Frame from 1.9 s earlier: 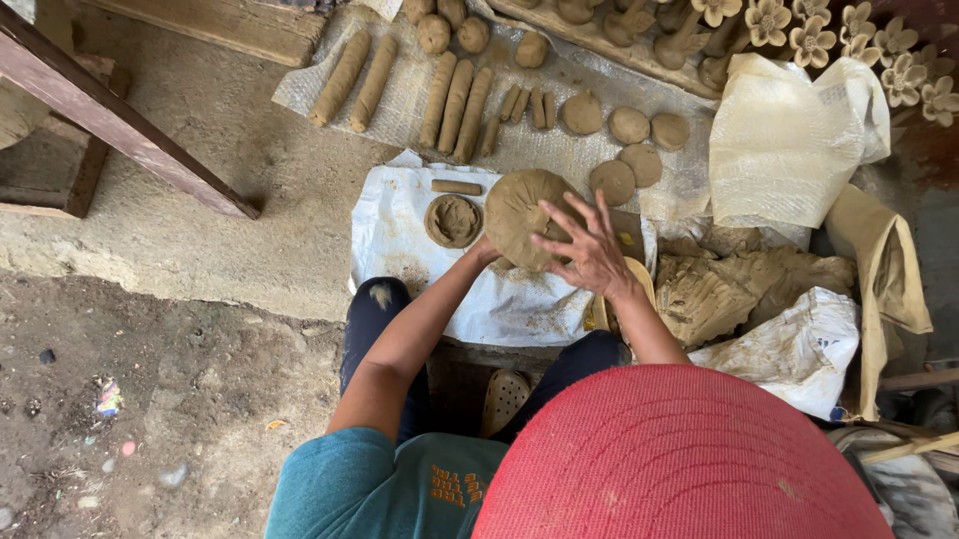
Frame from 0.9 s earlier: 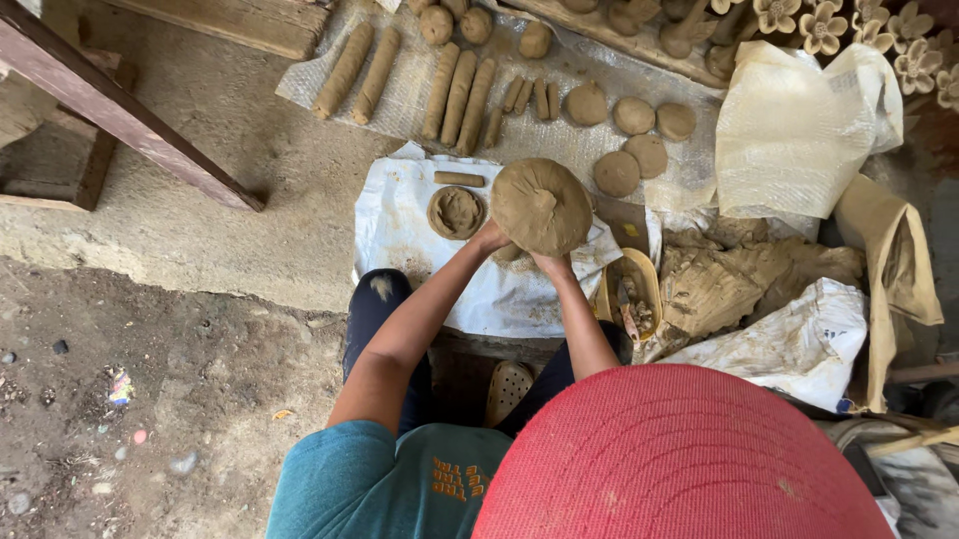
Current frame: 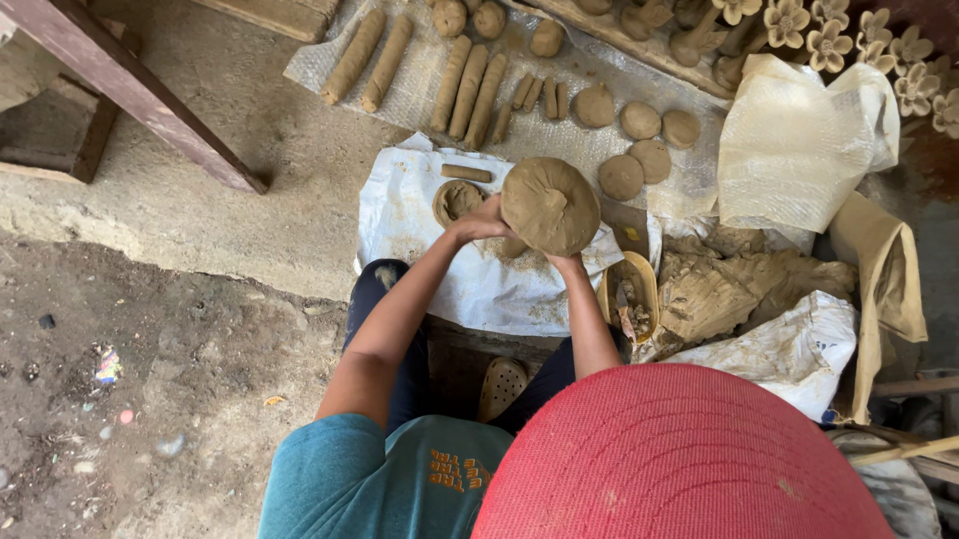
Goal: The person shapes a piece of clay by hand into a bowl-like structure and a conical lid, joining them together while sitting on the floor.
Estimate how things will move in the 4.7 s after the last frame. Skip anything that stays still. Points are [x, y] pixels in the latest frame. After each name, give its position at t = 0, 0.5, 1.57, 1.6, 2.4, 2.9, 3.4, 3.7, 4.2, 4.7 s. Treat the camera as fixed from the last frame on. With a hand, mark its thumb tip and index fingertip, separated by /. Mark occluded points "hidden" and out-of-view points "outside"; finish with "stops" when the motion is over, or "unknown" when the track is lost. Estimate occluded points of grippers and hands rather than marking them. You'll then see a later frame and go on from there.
mushroom-shaped clay piece with conical top: [550, 205] [559, 210] [611, 193] [612, 193] [608, 205] [565, 192] [552, 191] stops
small bowl-like clay base: [460, 204] [466, 207] [499, 227] [500, 226] [512, 234] [512, 238] [512, 238] [512, 243] stops
left hand: [525, 241]/[529, 192] [460, 204]/[440, 188] [498, 222]/[480, 204] [498, 222]/[479, 205] [499, 231]/[480, 190] [492, 218]/[491, 180] [542, 231]/[540, 188] [543, 216]/[542, 191] [540, 215]/[540, 195] [540, 223]/[539, 204]
right hand: [526, 222]/[547, 189] [532, 224]/[563, 187] [577, 212]/[612, 182] [579, 213]/[613, 183] [585, 222]/[612, 189] [540, 211]/[566, 178] [532, 211]/[557, 179] [511, 239]/[532, 208] [502, 239]/[521, 215] [507, 239]/[526, 215]

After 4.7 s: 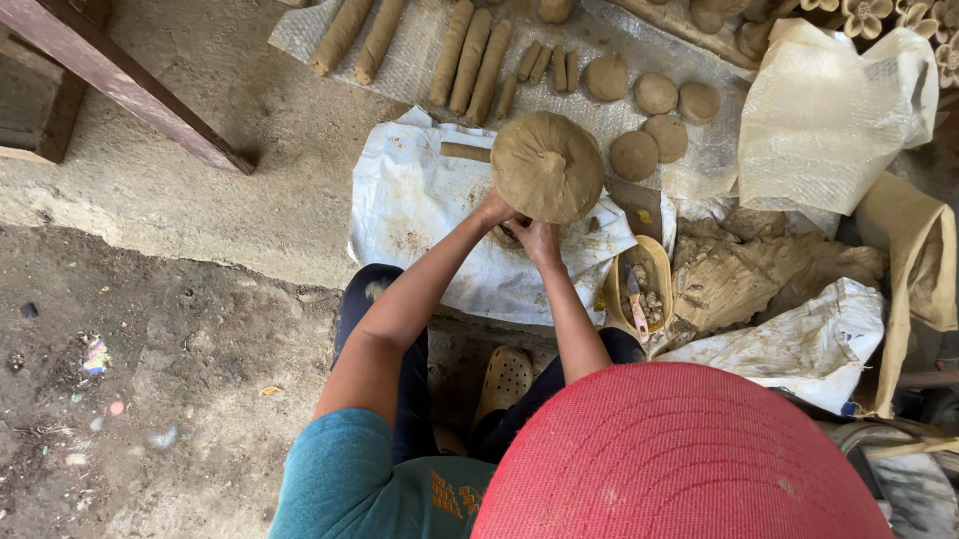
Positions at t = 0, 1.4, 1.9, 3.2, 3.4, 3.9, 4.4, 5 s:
right hand: [506, 220]/[525, 195] [508, 229]/[533, 211] [496, 220]/[532, 205] [499, 223]/[540, 203] [549, 228]/[568, 212] [615, 166]/[620, 146] [634, 136]/[626, 127] [630, 110]/[582, 118]

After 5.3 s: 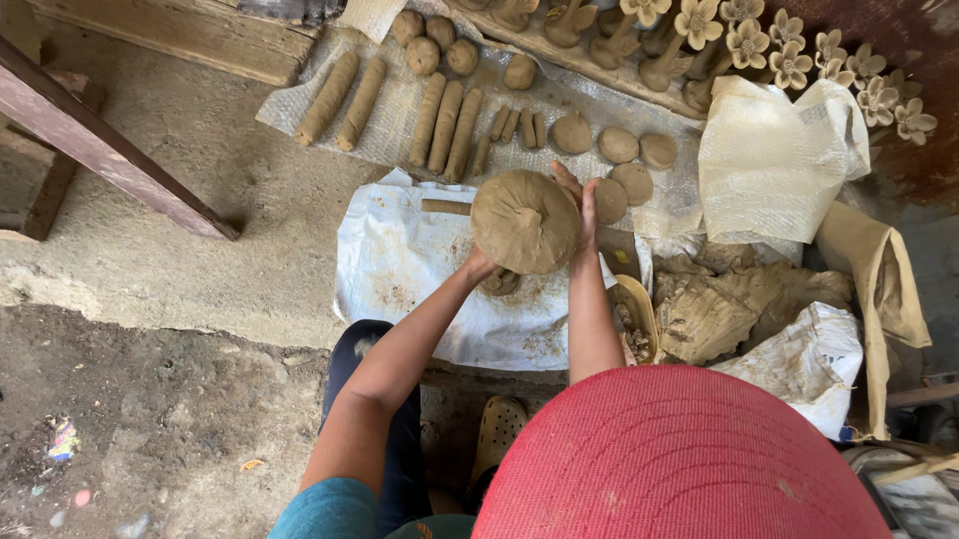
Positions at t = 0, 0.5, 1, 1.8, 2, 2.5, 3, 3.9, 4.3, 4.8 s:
mushroom-shaped clay piece with conical top: [526, 222] [526, 221] [525, 223] [519, 228] [519, 230] [495, 243] [477, 246] [474, 237] stops
left hand: [512, 229]/[518, 214] [524, 241]/[523, 220] [522, 239]/[523, 222] [517, 246]/[515, 226] [515, 243]/[514, 225] [492, 257]/[493, 239] [468, 259]/[469, 241] [477, 255]/[474, 234] [472, 252]/[470, 230] [468, 256]/[466, 235]
right hand: [598, 180]/[555, 166] [612, 246]/[589, 225] [537, 263]/[541, 199] [594, 248]/[600, 231] [651, 278]/[656, 269] [786, 252]/[795, 253] [790, 260]/[799, 263] [823, 260]/[833, 270] [815, 270]/[825, 281] [798, 253]/[818, 261]

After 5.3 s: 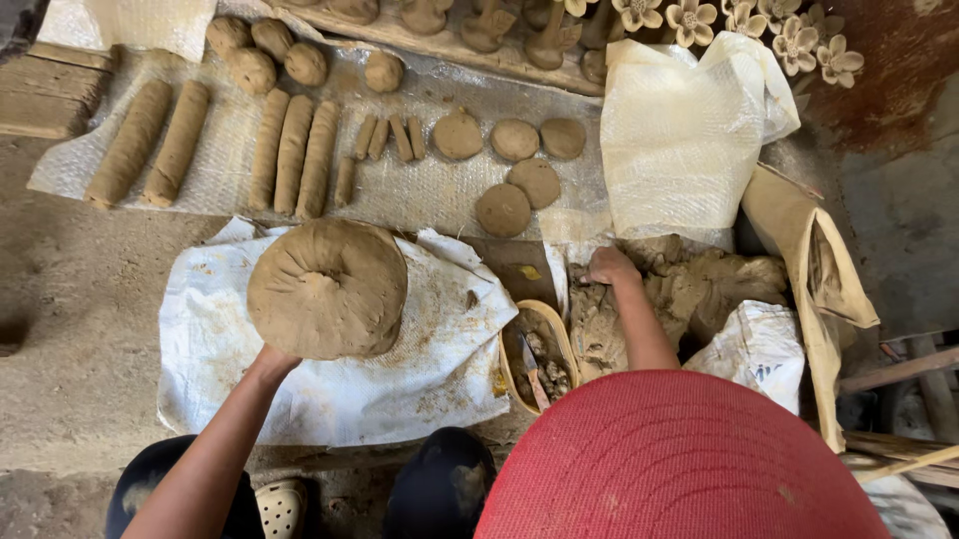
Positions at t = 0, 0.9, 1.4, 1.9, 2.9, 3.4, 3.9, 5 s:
mushroom-shaped clay piece with conical top: [327, 287] [358, 277] [356, 275] [374, 262] [376, 259] [370, 268] [374, 273] [383, 273]
small lump of clay: hidden [586, 272] [434, 350] [509, 379] hidden hidden [494, 424] [464, 364]
yellow oval tub with clay scraps and tool: [538, 355] [538, 355] [538, 355] [538, 355] [531, 324] [512, 343] stops
left hand: [320, 309]/[318, 280] [364, 315]/[352, 278] [365, 312]/[351, 279] [380, 297]/[372, 272] [384, 297]/[377, 275] [373, 298]/[366, 272] [378, 310]/[367, 277] [388, 313]/[381, 286]
right hand: [579, 281]/[600, 269] [571, 276]/[583, 270] [434, 344]/[431, 334] [472, 376]/[486, 365] [504, 349]/[518, 349] [480, 421]/[499, 409] [472, 426]/[495, 407] [456, 363]/[463, 347]

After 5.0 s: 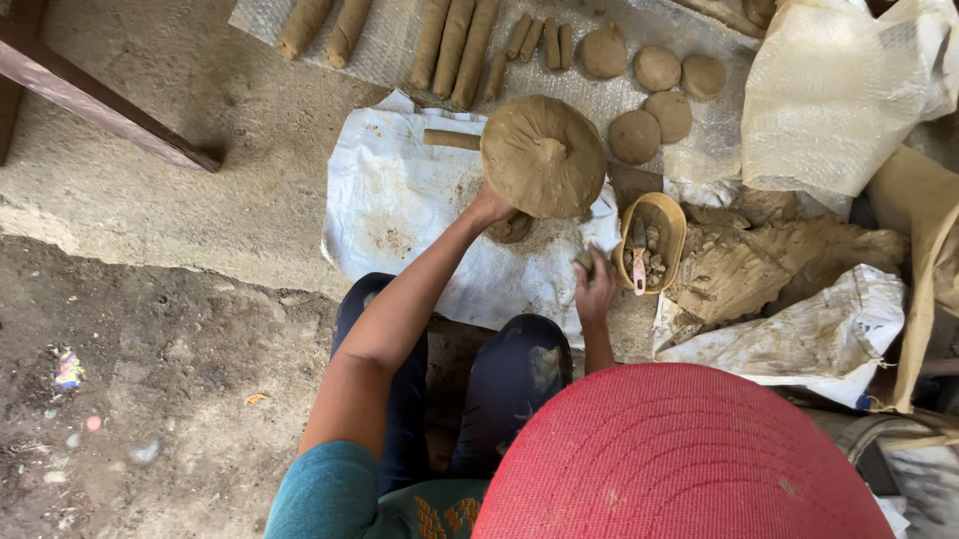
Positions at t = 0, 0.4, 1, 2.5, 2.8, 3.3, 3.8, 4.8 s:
mushroom-shaped clay piece with conical top: [542, 156] [544, 155] [536, 155] [527, 146] [537, 159] [550, 161] [554, 158] [553, 173]
small lump of clay: [584, 262] [577, 294] hidden hidden hidden [592, 257] hidden hidden
right hand: [577, 260]/[587, 246] [600, 273]/[591, 276] [538, 269]/[576, 247] [538, 282]/[570, 256] [547, 274]/[570, 254] [589, 266]/[594, 249] [534, 185]/[546, 161] [509, 232]/[522, 186]

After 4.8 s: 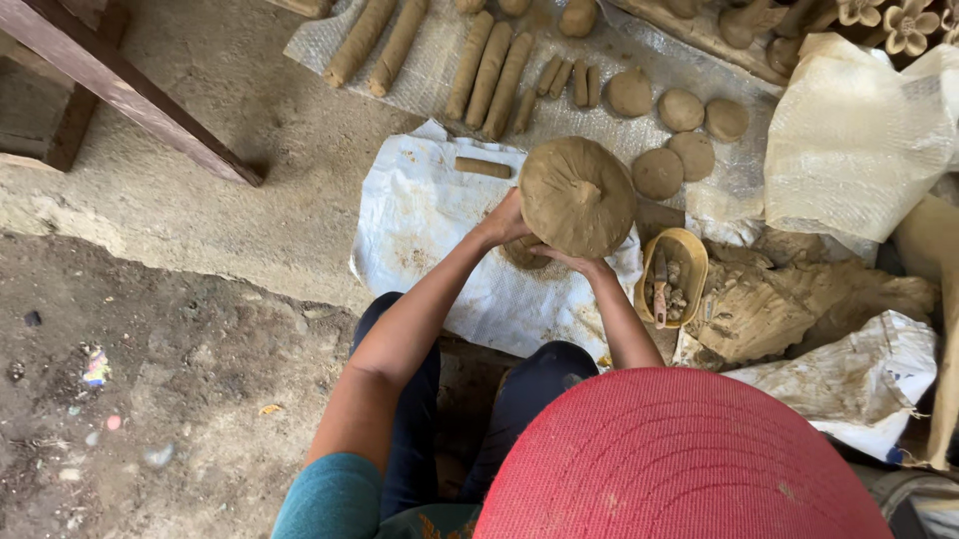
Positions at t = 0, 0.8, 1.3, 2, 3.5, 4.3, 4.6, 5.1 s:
mushroom-shaped clay piece with conical top: [577, 196] [574, 190] [572, 190] [572, 185] [567, 174] [567, 167] [564, 177] [562, 175]
small bowl-like clay base: [527, 250] [527, 250] [527, 250] [527, 250] [527, 236] [535, 232] stops
left hand: [554, 224]/[556, 181] [553, 222]/[556, 182] [554, 220]/[554, 177] [552, 217]/[553, 183] [517, 232]/[516, 201] [535, 236]/[519, 203] stops
right hand: [531, 253]/[546, 208] [531, 263]/[556, 225] [530, 264]/[555, 244] [543, 244]/[562, 219] [537, 239]/[553, 209] [548, 227]/[565, 206] [555, 222]/[570, 188] [556, 185]/[573, 152]

